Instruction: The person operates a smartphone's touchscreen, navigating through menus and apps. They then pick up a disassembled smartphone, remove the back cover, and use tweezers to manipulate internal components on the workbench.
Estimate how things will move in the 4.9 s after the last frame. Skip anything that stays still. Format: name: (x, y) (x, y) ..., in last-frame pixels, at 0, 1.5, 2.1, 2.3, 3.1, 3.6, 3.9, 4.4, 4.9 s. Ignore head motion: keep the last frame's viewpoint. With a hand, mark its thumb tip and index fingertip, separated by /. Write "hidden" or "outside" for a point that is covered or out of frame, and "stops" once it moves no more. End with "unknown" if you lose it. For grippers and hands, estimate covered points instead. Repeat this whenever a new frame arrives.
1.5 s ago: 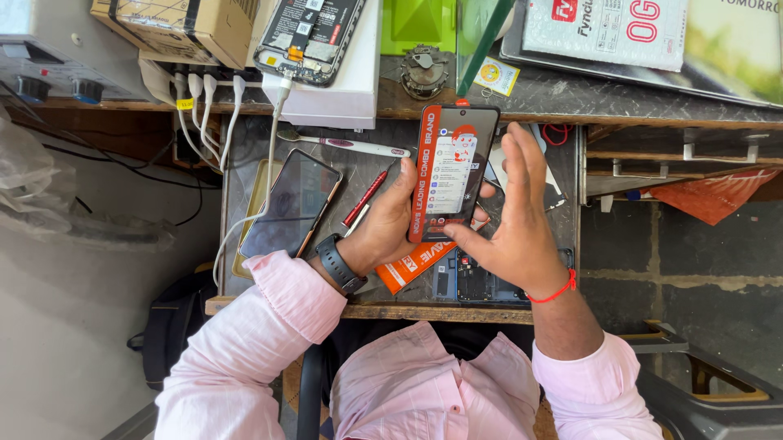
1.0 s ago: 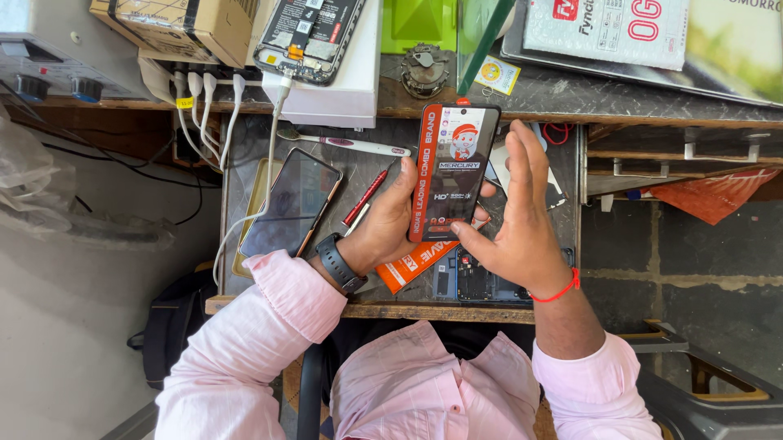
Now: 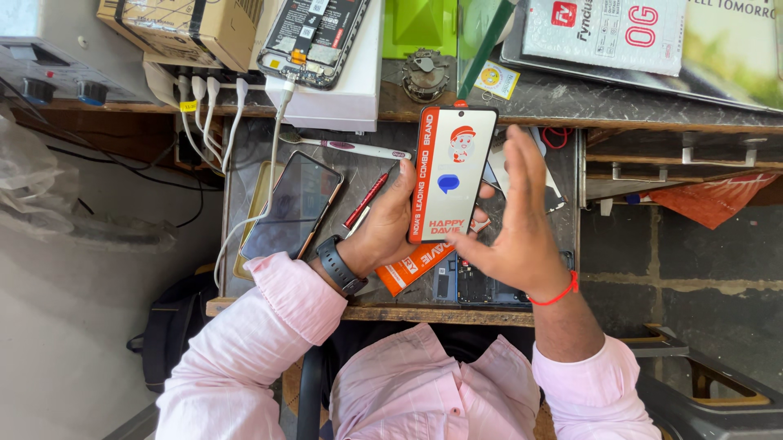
left hand: (399, 156)/(473, 155) (398, 156)/(472, 154) (394, 150)/(473, 159) (395, 150)/(472, 162) (414, 142)/(476, 162) (408, 156)/(488, 171) (403, 153)/(481, 164) (400, 160)/(480, 168) (400, 159)/(478, 167)
right hand: (452, 235)/(512, 144) (462, 219)/(516, 143) (497, 194)/(495, 186) (489, 201)/(492, 193) (499, 191)/(507, 190) (528, 174)/(535, 126) (477, 217)/(472, 149) (476, 232)/(475, 152) (485, 214)/(485, 140)

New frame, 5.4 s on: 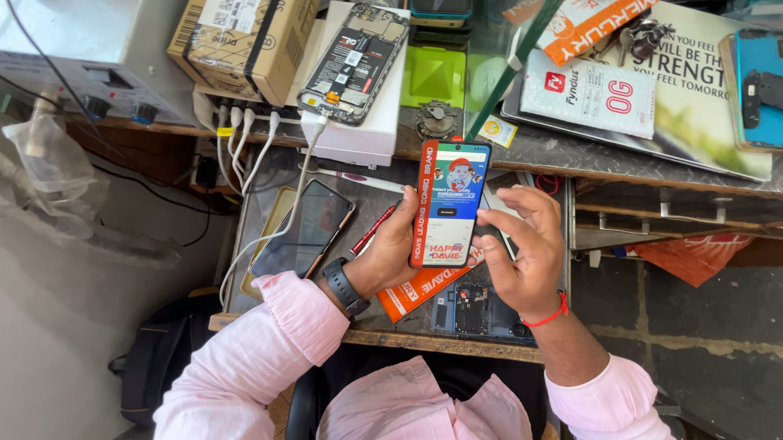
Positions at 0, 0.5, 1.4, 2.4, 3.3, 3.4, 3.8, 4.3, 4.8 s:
left hand: (403, 185)/(470, 195) (401, 181)/(469, 188) (401, 182)/(464, 185) (399, 183)/(465, 183) (403, 185)/(466, 191) (403, 185)/(465, 190) (398, 181)/(465, 185) (389, 178)/(462, 180) (402, 186)/(462, 189)
right hand: (481, 235)/(481, 215) (465, 242)/(491, 187) (426, 262)/(430, 224) (458, 251)/(462, 227) (450, 271)/(437, 253) (448, 269)/(431, 251) (470, 257)/(453, 247) (458, 267)/(439, 259) (477, 242)/(471, 204)

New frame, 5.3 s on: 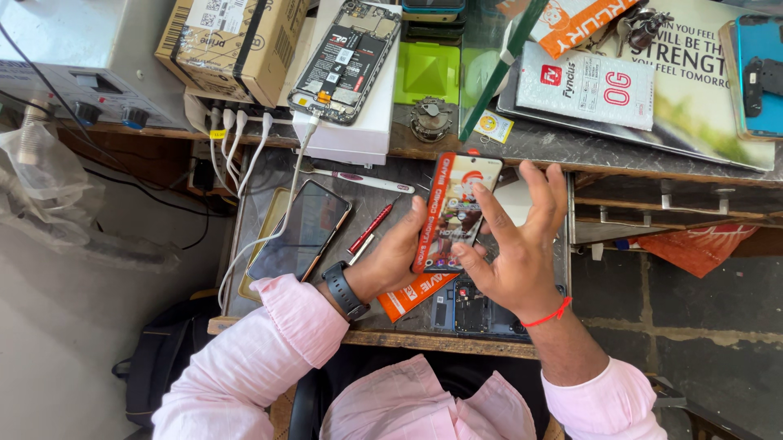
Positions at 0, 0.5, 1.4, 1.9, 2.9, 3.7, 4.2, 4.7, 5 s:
left hand: (413, 195)/(473, 197) (420, 199)/(480, 203) (427, 209)/(481, 214) (417, 202)/(481, 209) (391, 196)/(460, 192) (390, 196)/(458, 192) (388, 196)/(463, 196) (382, 191)/(460, 191) (382, 190)/(463, 191)
right hand: (453, 244)/(475, 188) (458, 243)/(490, 189) (457, 243)/(490, 190) (456, 247)/(490, 192) (439, 264)/(426, 251) (450, 262)/(437, 251) (456, 259)/(444, 250) (465, 256)/(452, 247) (468, 259)/(455, 247)

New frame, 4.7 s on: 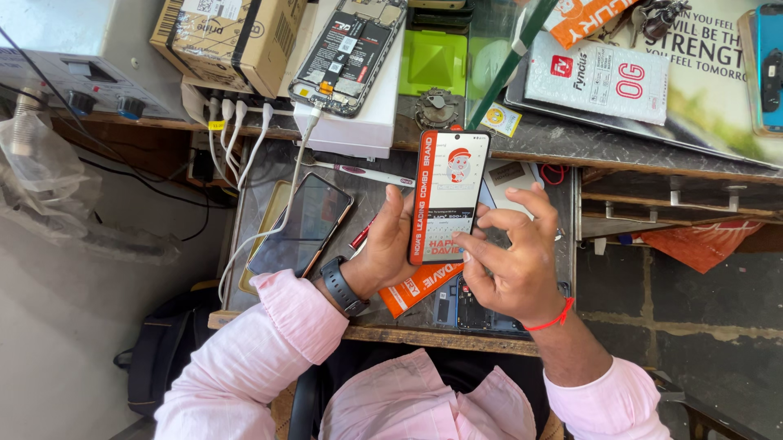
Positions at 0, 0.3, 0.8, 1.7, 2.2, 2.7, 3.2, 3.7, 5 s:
right hand: (470, 251)/(456, 241) (473, 254)/(459, 242) (475, 249)/(465, 238) (473, 255)/(458, 243) (469, 259)/(453, 247) (464, 258)/(444, 249) (456, 258)/(437, 246) (452, 265)/(434, 251) (467, 262)/(446, 254)

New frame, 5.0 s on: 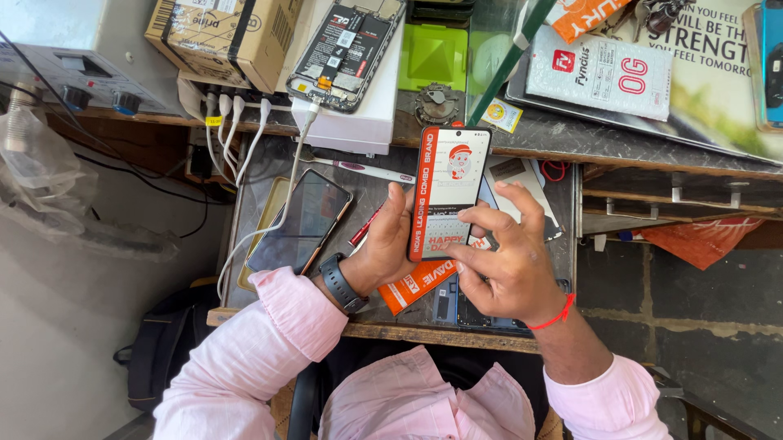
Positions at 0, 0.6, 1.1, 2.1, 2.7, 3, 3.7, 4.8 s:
smartphone with red-printed screen film: (449, 193) (448, 193) (447, 192) (446, 191) (441, 190) (440, 189) (440, 189) (471, 222)
left hand: (386, 181)/(465, 181) (385, 180)/(465, 180) (384, 180)/(464, 176) (385, 175)/(463, 177) (374, 172)/(464, 180) (375, 171)/(462, 178) (373, 173)/(464, 177) (432, 208)/(482, 206)
right hand: (466, 260)/(445, 252) (468, 259)/(448, 252) (474, 262)/(459, 252) (481, 230)/(479, 201) (472, 263)/(452, 253) (470, 262)/(450, 252) (472, 259)/(449, 249) (481, 230)/(471, 194)

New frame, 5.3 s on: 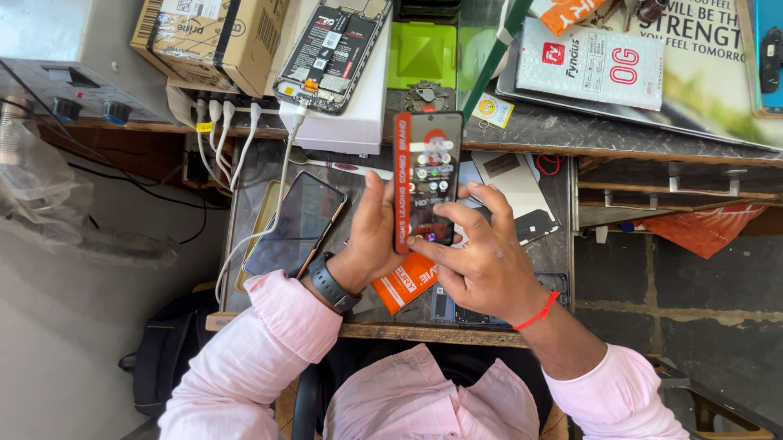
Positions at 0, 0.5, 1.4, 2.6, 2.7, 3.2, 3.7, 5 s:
smartphone with red-printed screen film: (427, 182) (424, 183) (452, 206) (417, 180) (418, 180) (458, 217) (445, 201) (450, 205)
left hand: (363, 167)/(445, 168) (361, 169)/(444, 168) (401, 192)/(462, 195) (349, 168)/(436, 162) (352, 169)/(438, 163) (419, 204)/(474, 210) (397, 191)/(457, 172) (406, 193)/(465, 194)
right hand: (443, 260)/(414, 248) (473, 238)/(450, 222) (471, 238)/(446, 221) (454, 256)/(435, 247) (459, 246)/(442, 232) (484, 221)/(487, 174) (439, 261)/(416, 239) (451, 246)/(433, 225)

